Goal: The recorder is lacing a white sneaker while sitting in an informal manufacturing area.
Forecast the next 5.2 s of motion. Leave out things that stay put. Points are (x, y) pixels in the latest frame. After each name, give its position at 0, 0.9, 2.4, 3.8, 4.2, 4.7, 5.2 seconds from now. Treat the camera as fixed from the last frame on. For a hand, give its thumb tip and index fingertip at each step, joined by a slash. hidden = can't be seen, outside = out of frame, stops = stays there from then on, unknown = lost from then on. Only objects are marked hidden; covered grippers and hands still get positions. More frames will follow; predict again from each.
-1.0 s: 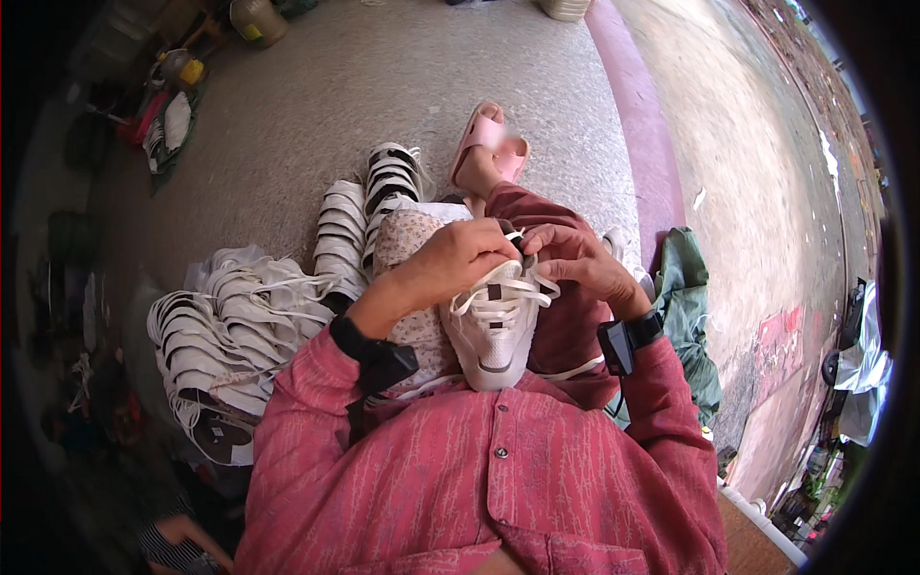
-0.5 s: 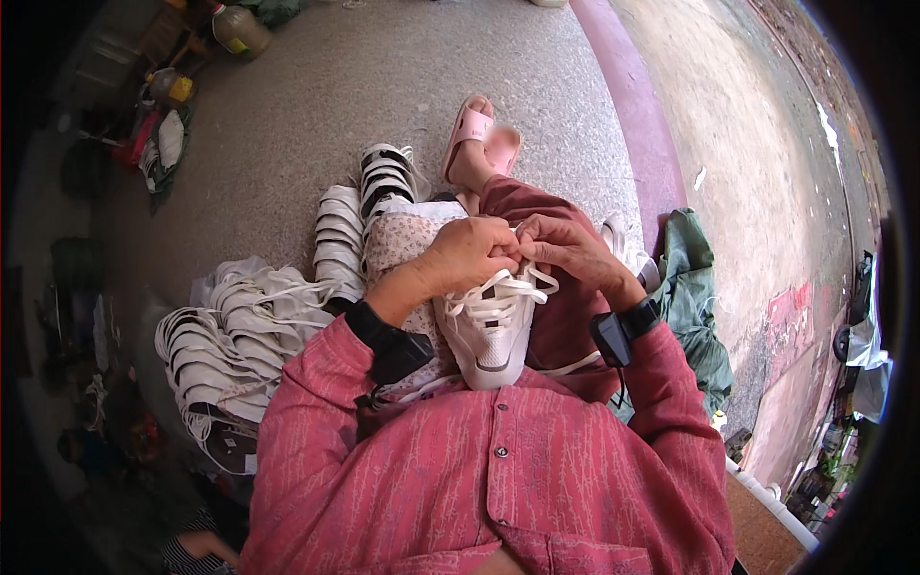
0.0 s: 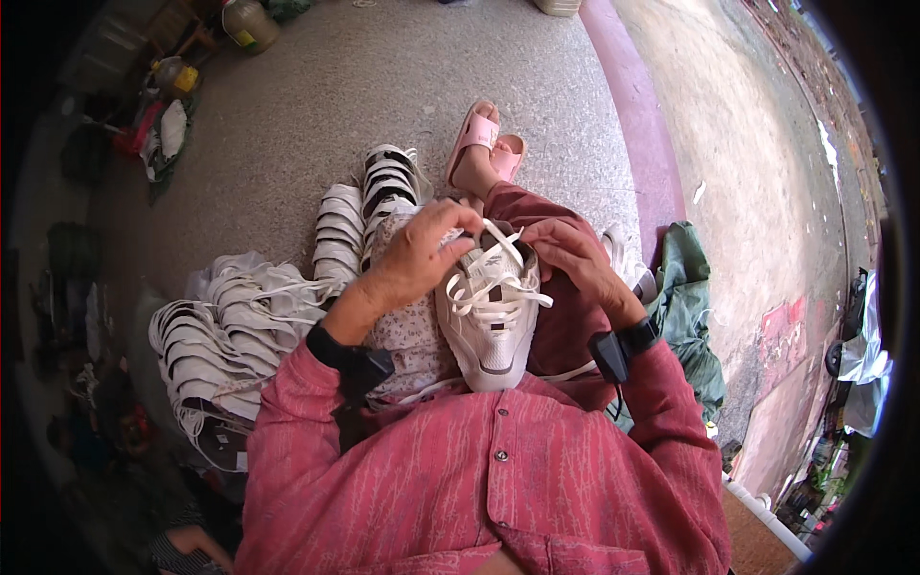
white sneaker upper: (490, 313) (491, 313) (490, 307) (484, 327) (435, 328) (449, 327) (449, 328)
white shoelace: (493, 285) (499, 280) (491, 289) (463, 327) (397, 367) (418, 368) (410, 368)
left hand: (463, 237)/(465, 228) (459, 282)/(472, 278) (439, 303)/(448, 283) (487, 280)/(498, 247) (394, 296)/(419, 259) (414, 301)/(432, 259) (408, 306)/(424, 266)
right hand: (538, 247)/(528, 249) (551, 286)/(545, 276) (564, 215)/(556, 217) (519, 261)/(501, 239) (529, 255)/(513, 257) (506, 271)/(506, 277) (524, 271)/(510, 269)

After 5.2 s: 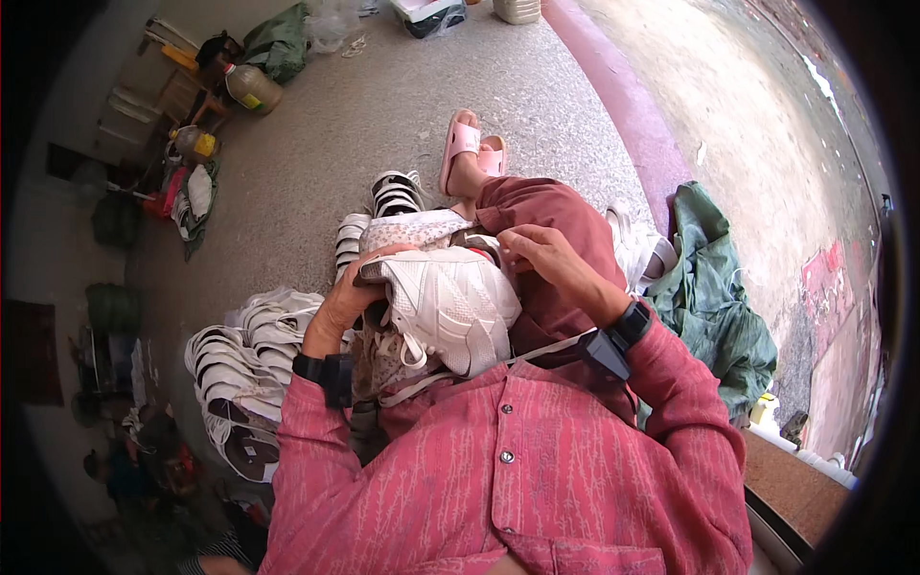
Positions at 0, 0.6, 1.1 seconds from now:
white sneaker upper: (443, 306) (430, 318) (406, 342)
white shoelace: (410, 349) (392, 380) (384, 404)
white sneaker upper: (486, 253) (486, 261) (472, 295)
left hand: (400, 287)/(411, 250) (369, 288)/(399, 274) (349, 313)/(379, 294)
right hand: (505, 238)/(498, 244) (492, 250)/(495, 247) (485, 304)/(474, 270)

